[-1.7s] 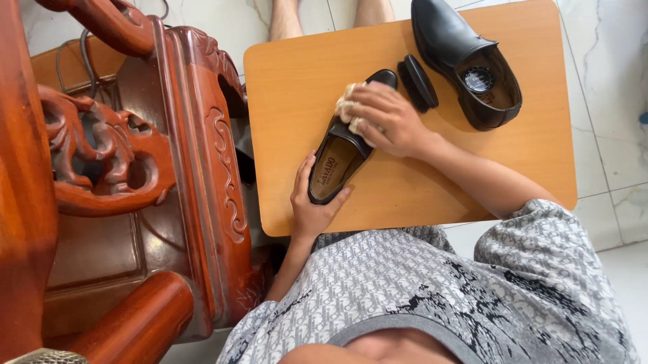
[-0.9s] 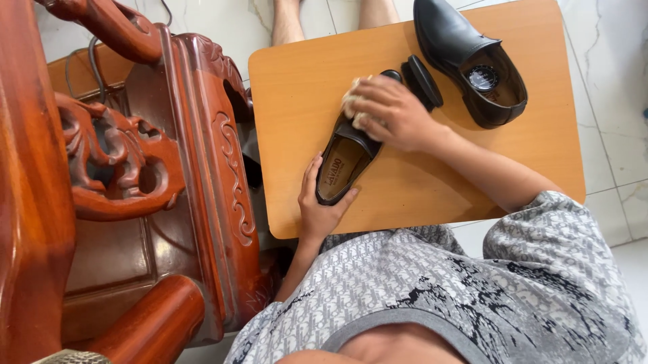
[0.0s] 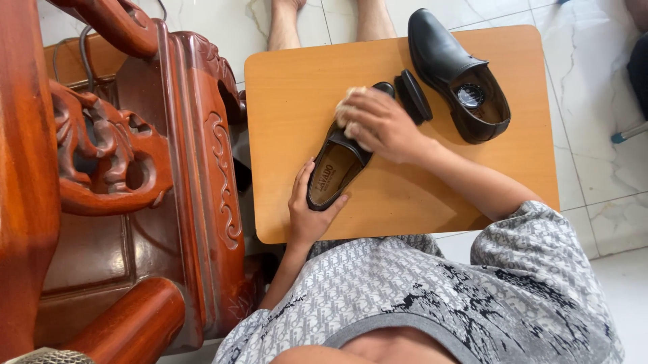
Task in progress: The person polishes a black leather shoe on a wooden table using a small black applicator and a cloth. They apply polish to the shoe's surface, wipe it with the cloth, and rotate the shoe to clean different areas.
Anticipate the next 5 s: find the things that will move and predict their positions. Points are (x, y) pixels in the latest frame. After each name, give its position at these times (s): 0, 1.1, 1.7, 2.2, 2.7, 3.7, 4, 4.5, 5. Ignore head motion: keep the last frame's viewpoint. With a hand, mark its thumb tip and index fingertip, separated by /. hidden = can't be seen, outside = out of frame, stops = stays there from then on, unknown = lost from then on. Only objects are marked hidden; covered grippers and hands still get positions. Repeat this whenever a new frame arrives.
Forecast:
black leather loafer: (346, 148) (348, 146) (357, 146) (349, 148) (349, 144) (350, 144) (352, 141) (357, 133) (349, 134)
crumpled cream cloth: (354, 111) (351, 123) (367, 102) (352, 123) (350, 120) (362, 98) (357, 123) (381, 132) (375, 170)
left hand: (349, 194)/(312, 161) (349, 195)/(313, 162) (353, 196)/(318, 162) (352, 190)/(316, 160) (351, 190)/(315, 159) (352, 188)/(316, 157) (358, 190)/(321, 158) (372, 210)/(353, 159) (380, 219)/(351, 171)
right hand: (350, 131)/(341, 116) (351, 134)/(343, 119) (357, 123)/(352, 106) (356, 136)/(345, 120) (354, 131)/(342, 116) (356, 121)/(348, 104) (363, 134)/(352, 114) (374, 150)/(386, 114) (368, 195)/(375, 157)

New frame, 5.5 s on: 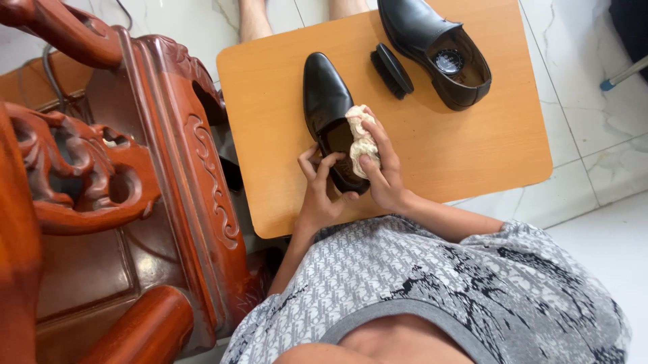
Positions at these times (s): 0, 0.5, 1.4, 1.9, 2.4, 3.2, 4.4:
black leather loafer: (332, 121) (328, 119) (313, 117) (321, 126) (326, 136) (344, 140) (335, 133)
crumpled cream cloth: (362, 140) (361, 144) (365, 158) (371, 154) (370, 157) (377, 144) (358, 89)
left hand: (364, 198)/(343, 159) (363, 188)/(337, 159) (328, 161)/(320, 166) (325, 151)/(338, 146) (301, 148)/(340, 151) (336, 174)/(347, 169) (319, 175)/(300, 180)
right hand: (359, 156)/(360, 121) (361, 163)/(360, 130) (356, 190)/(363, 159) (357, 183)/(367, 166) (385, 148)/(377, 125) (377, 110)/(359, 110) (351, 93)/(346, 77)

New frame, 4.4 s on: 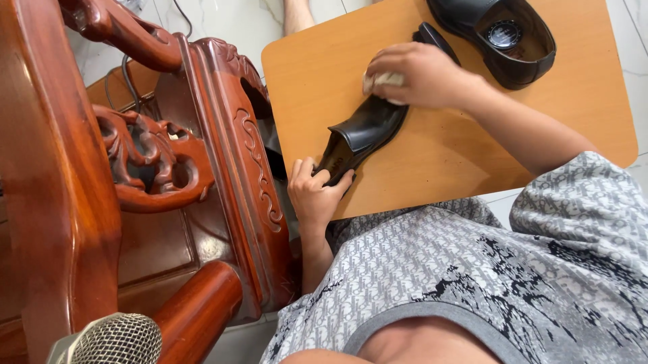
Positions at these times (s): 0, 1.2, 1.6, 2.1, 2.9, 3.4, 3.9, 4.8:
black leather loafer: (363, 129) (343, 134) (351, 127) (349, 129) (346, 132) (346, 130) (343, 128) (348, 126)
crumpled cream cloth: (385, 83) (354, 91) (359, 94) (359, 75) (342, 95) (336, 108) (337, 96) (339, 94)
left hand: (349, 173)/(331, 179) (351, 176)/(309, 155) (351, 176)/(317, 155) (355, 177)/(314, 158) (361, 173)/(316, 161) (359, 173)/(318, 163) (357, 174)/(314, 161) (358, 187)/(348, 179)
right hand: (377, 88)/(372, 72) (353, 121)/(344, 106) (359, 121)/(347, 106) (353, 108)/(341, 93) (347, 115)/(336, 104) (341, 123)/(328, 115) (341, 117)/(330, 108) (342, 115)/(332, 106)

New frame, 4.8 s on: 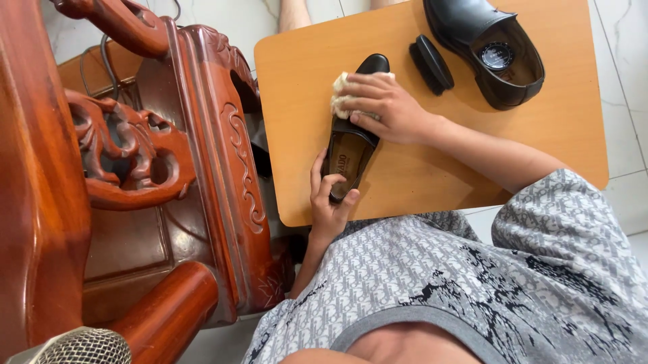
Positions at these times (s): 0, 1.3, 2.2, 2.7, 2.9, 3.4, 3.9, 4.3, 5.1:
crumpled cream cloth: (350, 95) (347, 94) (364, 88) (360, 86) (363, 91) (362, 91) (364, 100) (357, 164) (339, 97)
left hand: (358, 191)/(347, 181) (346, 189)/(344, 167) (353, 153)/(358, 133) (354, 153)/(357, 131) (355, 155)/(359, 131) (355, 153)/(358, 130) (352, 152)/(357, 131) (337, 145)/(346, 131) (366, 183)/(326, 154)
right hand: (351, 117)/(341, 106) (347, 116)/(338, 107) (371, 115)/(359, 98) (366, 116)/(355, 99) (368, 119)/(357, 102) (368, 117)/(356, 100) (370, 130)/(359, 107) (353, 208)/(349, 172) (342, 108)/(329, 96)

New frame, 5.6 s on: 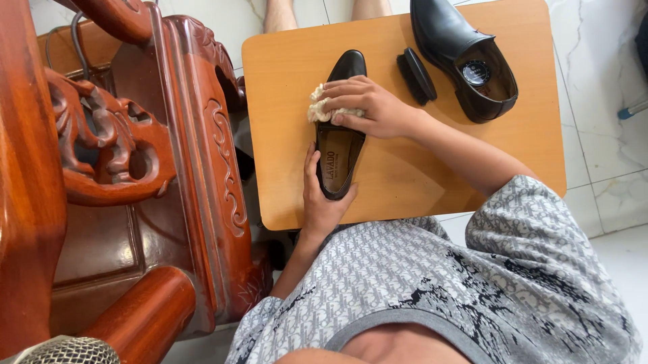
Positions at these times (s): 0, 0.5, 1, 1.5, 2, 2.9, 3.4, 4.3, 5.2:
black leather loafer: (340, 125) (340, 129) (340, 132) (343, 136) (349, 132) (354, 127) (353, 125) stops
crumpled cream cloth: (329, 104) (336, 89) (340, 87) (335, 110) (344, 101) (332, 124) (333, 141) (328, 165) (325, 172)
left hand: (355, 184)/(317, 150) (351, 186)/(318, 149) (349, 188)/(318, 151) (351, 193)/(319, 154) (358, 192)/(325, 154) (352, 183)/(317, 146) (350, 182)/(304, 163) (338, 184)/(299, 158) (339, 188)/(288, 157)
right hand: (335, 118)/(325, 111) (340, 111)/(329, 98) (341, 113)/(331, 100) (340, 121)/(330, 114) (348, 118)/(340, 113) (330, 129)/(326, 133) (316, 175)/(318, 163) (318, 202)/(314, 191) (329, 208)/(327, 204)

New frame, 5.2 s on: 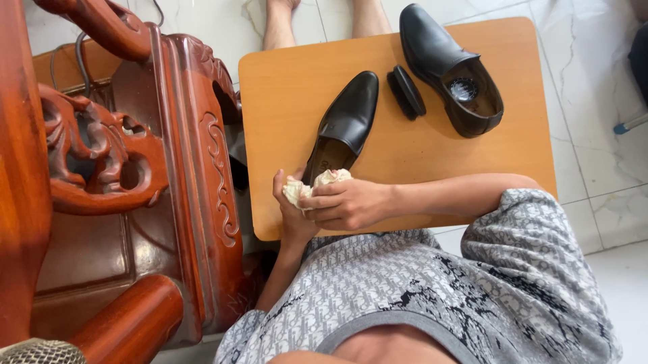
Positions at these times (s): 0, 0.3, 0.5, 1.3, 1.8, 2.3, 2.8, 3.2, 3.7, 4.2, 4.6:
black leather loafer: (340, 139) (337, 136) (341, 133) (333, 140) (337, 137) (334, 143) (336, 141) (336, 138) (338, 142) (337, 147) (331, 148)
crumpled cream cloth: (314, 188) (317, 187) (325, 187) (355, 115) (346, 78) (339, 109) (340, 106) (345, 90) (333, 118) (333, 122) (346, 108)
left hand: (332, 202)/(282, 172) (333, 201)/(283, 170) (337, 201)/(288, 166) (334, 193)/(305, 164) (333, 193)/(304, 161) (340, 198)/(302, 162) (338, 194)/(304, 159) (335, 194)/(303, 159) (340, 197)/(304, 160) (340, 199)/(305, 162) (336, 200)/(308, 173)
right hand: (317, 223)/(316, 219) (324, 219)/(325, 217) (333, 215)/(336, 214) (364, 141)/(360, 141) (331, 91)/(331, 83) (338, 122)/(328, 116) (340, 120)/(331, 114) (336, 107)/(330, 101) (335, 137)/(322, 127) (338, 135)/(327, 124) (346, 131)/(338, 115)

